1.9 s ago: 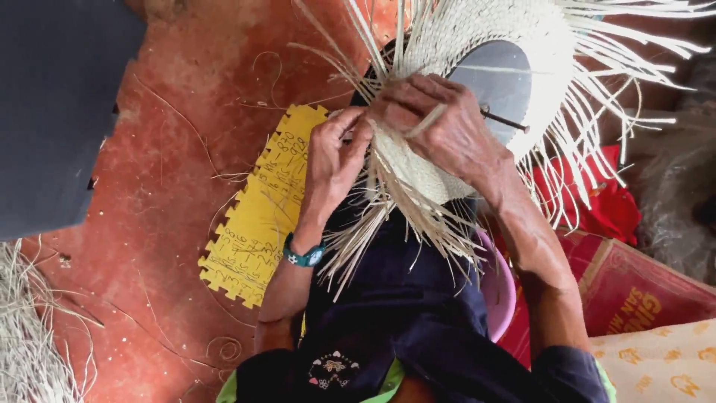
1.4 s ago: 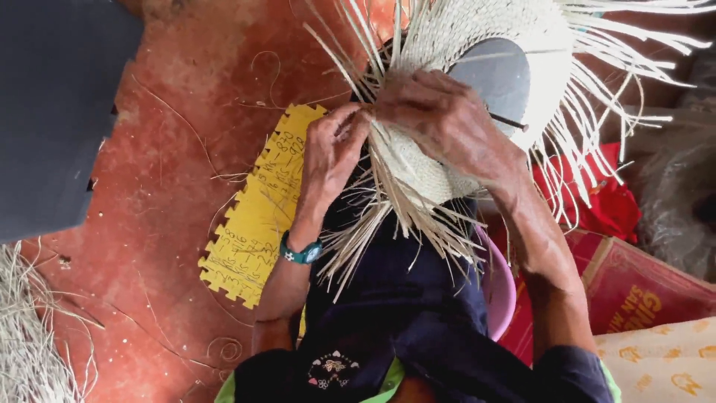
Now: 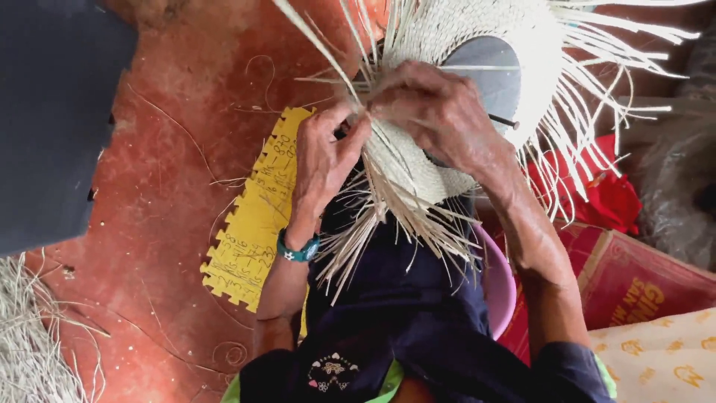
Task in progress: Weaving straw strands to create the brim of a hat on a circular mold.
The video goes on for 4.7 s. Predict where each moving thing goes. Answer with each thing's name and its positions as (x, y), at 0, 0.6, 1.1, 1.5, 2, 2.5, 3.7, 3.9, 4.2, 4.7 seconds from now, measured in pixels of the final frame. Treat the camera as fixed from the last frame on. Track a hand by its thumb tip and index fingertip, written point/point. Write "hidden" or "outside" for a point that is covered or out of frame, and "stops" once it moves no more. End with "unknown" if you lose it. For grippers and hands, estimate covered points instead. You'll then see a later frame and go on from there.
left hand: (370, 114)/(360, 136) (372, 106)/(349, 123) (352, 117)/(362, 102) (373, 103)/(372, 104) (376, 98)/(372, 115) (375, 104)/(370, 123) (373, 101)/(361, 125) (374, 100)/(364, 121) (375, 102)/(364, 119) (372, 101)/(363, 114)
right hand: (377, 104)/(373, 109) (384, 95)/(374, 99) (380, 88)/(385, 76) (391, 107)/(401, 113) (379, 120)/(383, 128) (389, 155)/(387, 167) (449, 171)/(439, 178) (448, 173)/(440, 182) (381, 240)/(388, 256) (396, 241)/(403, 258)

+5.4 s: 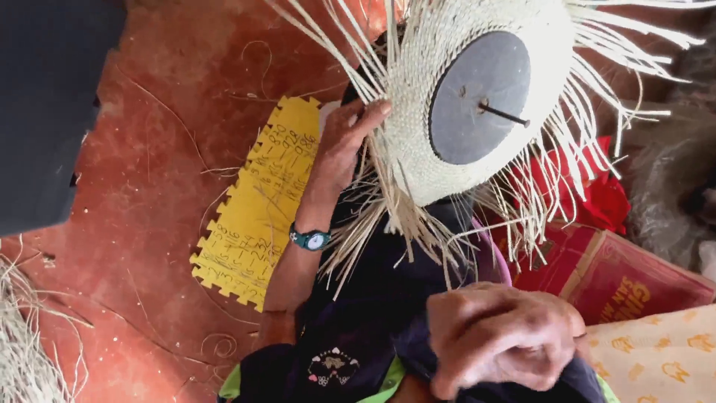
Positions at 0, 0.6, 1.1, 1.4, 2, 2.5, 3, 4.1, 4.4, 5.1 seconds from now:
left hand: (386, 109)/(384, 127) (379, 109)/(366, 83) (379, 107)/(368, 103) (380, 99)/(355, 128) (362, 108)/(358, 133) (366, 119)/(372, 115) (365, 116)/(371, 124) (369, 115)/(366, 107) (366, 108)/(376, 113) (365, 104)/(369, 112)
right hand: (472, 365)/(443, 386) (404, 126)/(390, 113) (384, 101)/(385, 85) (346, 154)/(349, 163) (411, 117)/(419, 83) (399, 85)/(395, 77) (406, 106)/(393, 102) (371, 104)/(365, 98) (376, 106)/(368, 106) (385, 104)/(373, 101)

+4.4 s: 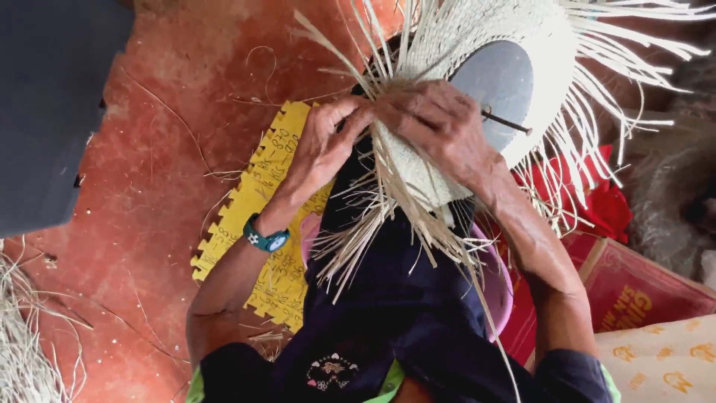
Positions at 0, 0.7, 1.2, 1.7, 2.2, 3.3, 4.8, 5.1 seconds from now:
left hand: (376, 110)/(385, 116) (375, 107)/(378, 115) (380, 104)/(379, 108) (383, 112)/(368, 111) (388, 102)/(379, 115) (402, 106)/(389, 71) (393, 109)/(381, 122) (403, 100)/(392, 107)
right hand: (385, 109)/(378, 108) (394, 107)/(383, 104) (399, 102)/(397, 106) (390, 77)/(395, 81) (397, 64)/(398, 70) (392, 62)/(394, 66) (416, 152)/(401, 135) (409, 171)/(409, 169)

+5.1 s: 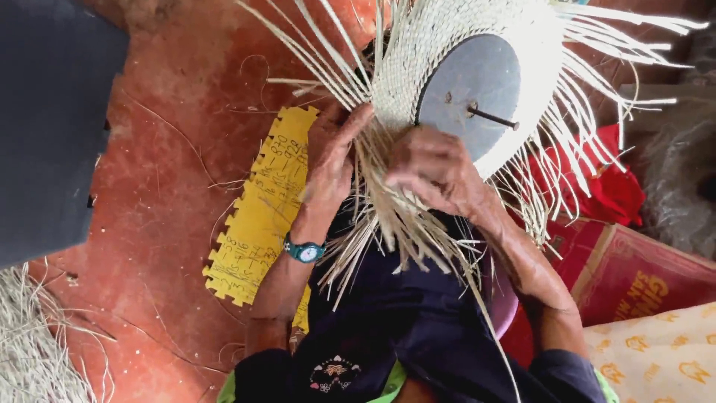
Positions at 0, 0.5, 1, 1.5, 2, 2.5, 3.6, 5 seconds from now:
left hand: (378, 104)/(369, 111) (373, 114)/(360, 98) (351, 117)/(341, 119) (349, 117)/(345, 134) (352, 119)/(361, 120) (352, 121)/(357, 126) (353, 123)/(346, 115) (359, 109)/(356, 120)
right hand: (388, 175)/(390, 173) (389, 118)/(370, 103) (341, 169)/(333, 172) (354, 112)/(350, 101) (393, 129)/(361, 60) (355, 109)/(366, 101) (366, 109)/(374, 106) (357, 92)/(360, 79)

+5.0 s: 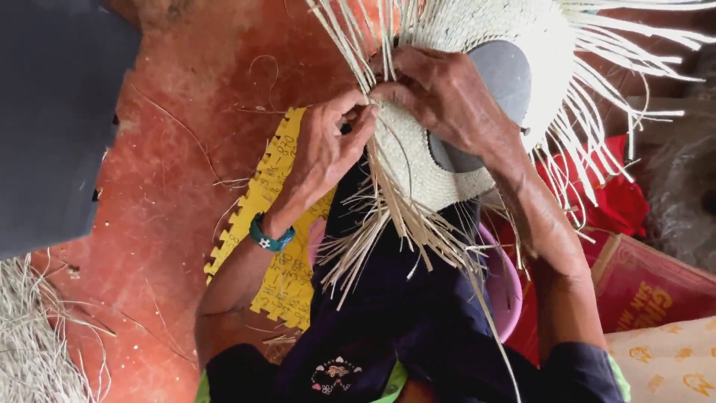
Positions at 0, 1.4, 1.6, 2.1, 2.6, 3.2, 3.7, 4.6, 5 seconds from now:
partly woven straw hat on a circular mold: (478, 93) (475, 70) (474, 64) (477, 50) (473, 62) (472, 49) (478, 52) (478, 55) (473, 70)
left hand: (373, 110)/(369, 121) (369, 104)/(371, 115) (371, 110)/(373, 114) (380, 87)/(379, 83) (376, 90)/(371, 92) (380, 84)/(380, 74) (383, 90)/(384, 76) (383, 119)/(375, 76) (373, 93)/(357, 104)
right hand: (374, 94)/(376, 81) (393, 84)/(380, 83) (389, 70)/(377, 72) (389, 52)/(386, 44) (386, 100)/(387, 87) (410, 46)/(414, 35) (416, 63)/(408, 63) (375, 129)/(369, 126) (427, 87)/(411, 84)

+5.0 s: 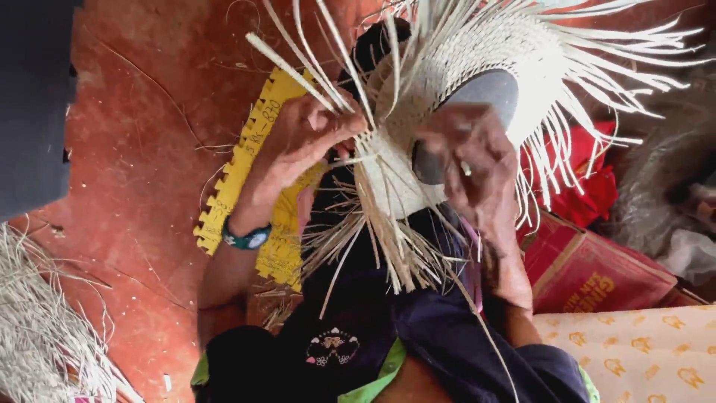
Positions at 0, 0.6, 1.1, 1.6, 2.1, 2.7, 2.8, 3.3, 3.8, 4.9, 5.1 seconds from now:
left hand: (361, 131)/(345, 130) (351, 133)/(347, 142) (352, 134)/(355, 139) (351, 152)/(356, 138) (351, 136)/(362, 134) (352, 131)/(354, 131) (358, 129)/(356, 127) (351, 126)/(354, 132) (351, 122)/(353, 126) (360, 131)/(357, 133) (356, 121)/(358, 122)
right hand: (413, 151)/(398, 148) (387, 129)/(391, 115) (365, 118)/(360, 112) (356, 133)/(356, 121) (358, 137)/(345, 112) (374, 118)/(366, 119) (368, 104)/(369, 108) (370, 134)/(363, 123) (377, 138)/(366, 136) (376, 120)/(377, 112) (382, 130)/(386, 112)

